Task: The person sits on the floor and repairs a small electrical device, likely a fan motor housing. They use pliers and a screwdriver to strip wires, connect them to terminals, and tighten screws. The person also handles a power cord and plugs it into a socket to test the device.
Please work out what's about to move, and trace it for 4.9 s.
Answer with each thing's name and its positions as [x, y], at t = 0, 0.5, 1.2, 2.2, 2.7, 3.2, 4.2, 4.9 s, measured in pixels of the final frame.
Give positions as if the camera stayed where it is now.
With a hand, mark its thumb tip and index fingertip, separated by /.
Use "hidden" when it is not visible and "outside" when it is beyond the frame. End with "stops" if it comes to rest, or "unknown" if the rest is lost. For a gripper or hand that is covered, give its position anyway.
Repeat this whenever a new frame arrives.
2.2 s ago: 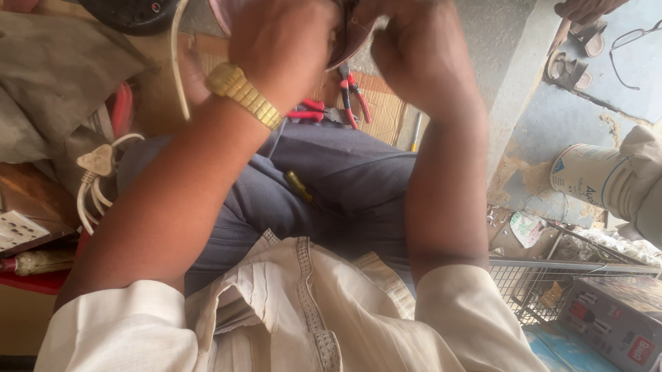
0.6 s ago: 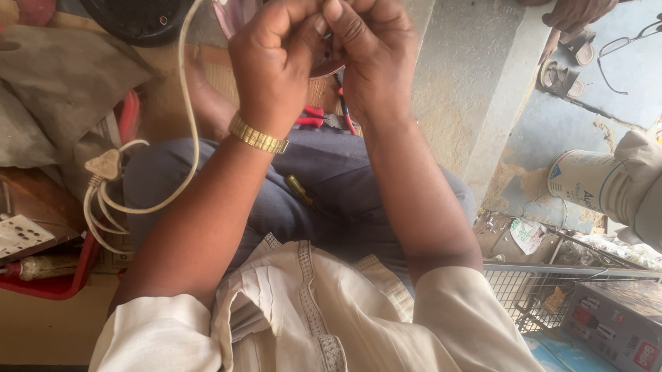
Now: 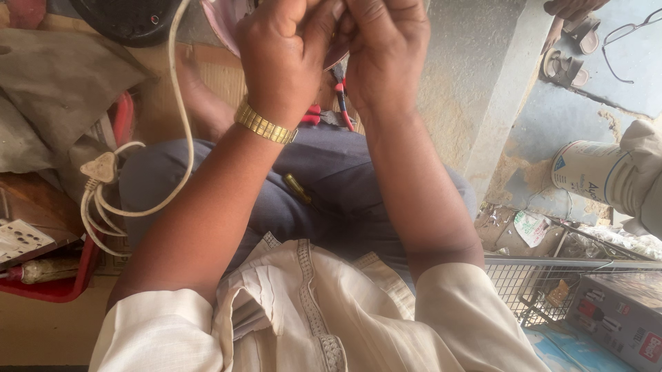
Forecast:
small reddish piece of sandpaper: [26, 12] [26, 12] [26, 12] hidden hidden hidden outside outside
right hand: outside outside outside/[348, 9] [322, 8]/[322, 10] outside outside [307, 18]/[305, 4] [300, 17]/[299, 14]

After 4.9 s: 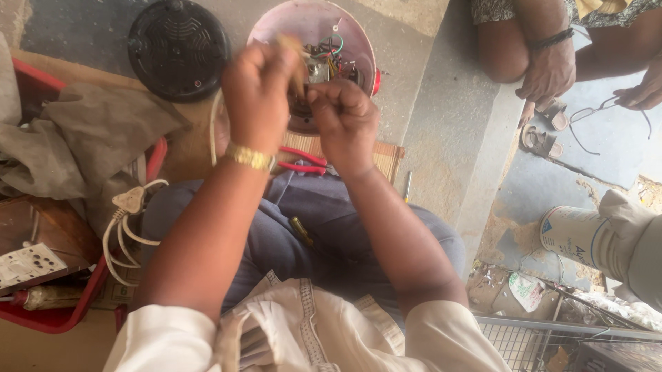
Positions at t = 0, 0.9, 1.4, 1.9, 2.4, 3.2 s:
small reddish piece of sandpaper: [292, 57] [316, 81] [238, 43] [307, 86] [301, 80] hidden
left hand: [272, 40]/[277, 59] [314, 79]/[309, 81] [239, 36]/[245, 54] [304, 79]/[298, 82] [291, 78]/[294, 80] unknown
right hand: [316, 97]/[315, 95] [331, 98]/[327, 88] [328, 88]/[330, 81] [324, 97]/[323, 96] [330, 89]/[332, 86] [354, 81]/[355, 80]

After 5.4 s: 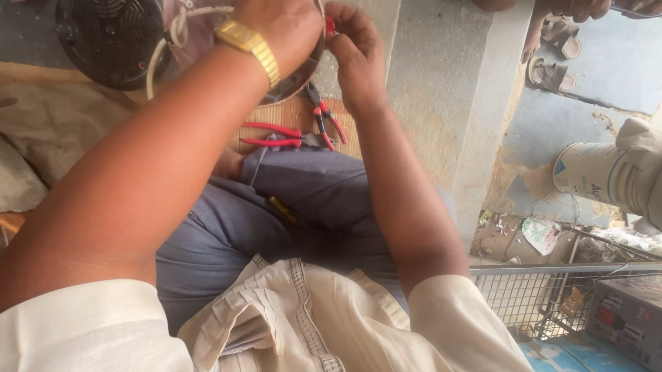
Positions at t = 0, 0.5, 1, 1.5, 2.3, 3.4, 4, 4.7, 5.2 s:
pink round motor housing with red knob: [246, 26] [242, 30] [240, 29] [241, 25] [242, 17] [244, 18] [228, 23] stops
left hand: [316, 20]/[311, 15] [302, 31]/[300, 27] unknown
right hand: [328, 30]/outside [314, 28]/outside [318, 19]/outside [317, 18]/outside [312, 15]/outside [314, 10]/outside [251, 98]/[250, 90] [284, 139]/[278, 137] [326, 86]/[331, 79]

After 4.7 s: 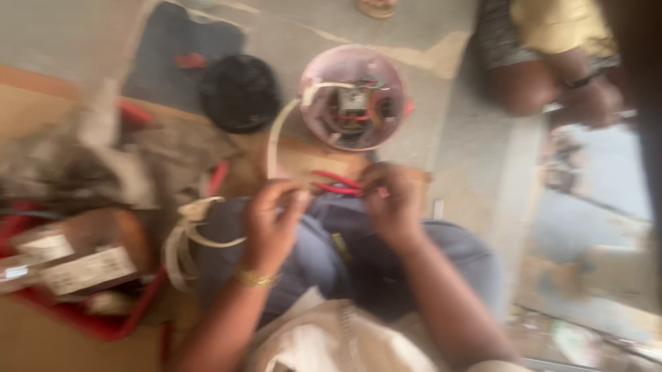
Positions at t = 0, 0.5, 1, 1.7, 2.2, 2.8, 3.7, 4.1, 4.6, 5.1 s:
tiny metal screw: hidden hidden [404, 152] [418, 147] [428, 140] [396, 137] [437, 132] stops
left hand: [305, 192]/[303, 182] [329, 121]/[318, 108] [345, 124]/[345, 118] [381, 112]/[383, 110] [385, 107]/[384, 108] [395, 137]/[390, 138] [370, 107]/[366, 117] [364, 110]/[362, 112] stops
right hand: [375, 186]/[372, 183] [409, 152]/[414, 148] [407, 157]/[406, 145] [423, 148]/[425, 138] [431, 141]/[432, 132] [401, 136]/[404, 137] [432, 131]/[434, 124] stops

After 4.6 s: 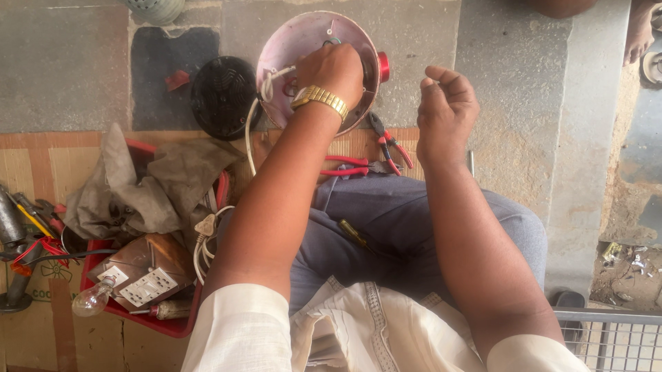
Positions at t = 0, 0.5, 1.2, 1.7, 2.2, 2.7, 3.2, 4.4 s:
tiny metal screw: [434, 82] [433, 82] [419, 85] [418, 86] [422, 86] [422, 87] [420, 87] [391, 75]
left hand: [348, 74]/[347, 74] [348, 74]/[347, 73] [345, 70]/[347, 77] [348, 71]/[354, 80] [347, 70]/[351, 80] [351, 70]/[354, 82] stops
right hand: [428, 81]/[428, 72] [427, 82]/[426, 74] [413, 86]/[415, 76] [413, 88]/[414, 78] [417, 90]/[419, 76] [415, 90]/[417, 76] [414, 90]/[416, 77] [392, 80]/[388, 72]

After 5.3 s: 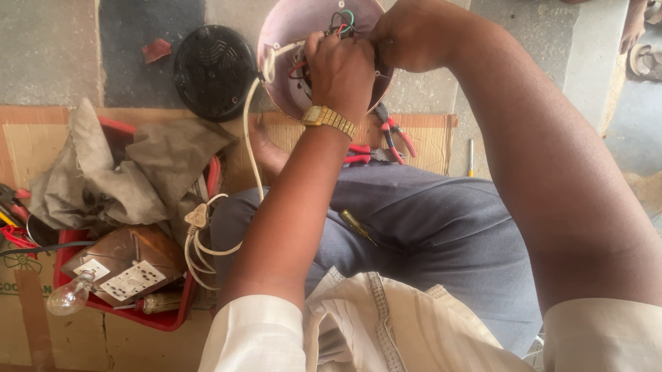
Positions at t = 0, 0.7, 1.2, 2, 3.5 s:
left hand: [363, 50]/[365, 60] [362, 53]/[365, 62] [363, 59]/[368, 65] [411, 80]/[404, 52] [357, 48]/[367, 42]
right hand: [386, 50]/[377, 54] [389, 58]/[376, 55] [391, 66]/[386, 70] [529, 27]/[440, 22] [412, 54]/[423, 38]

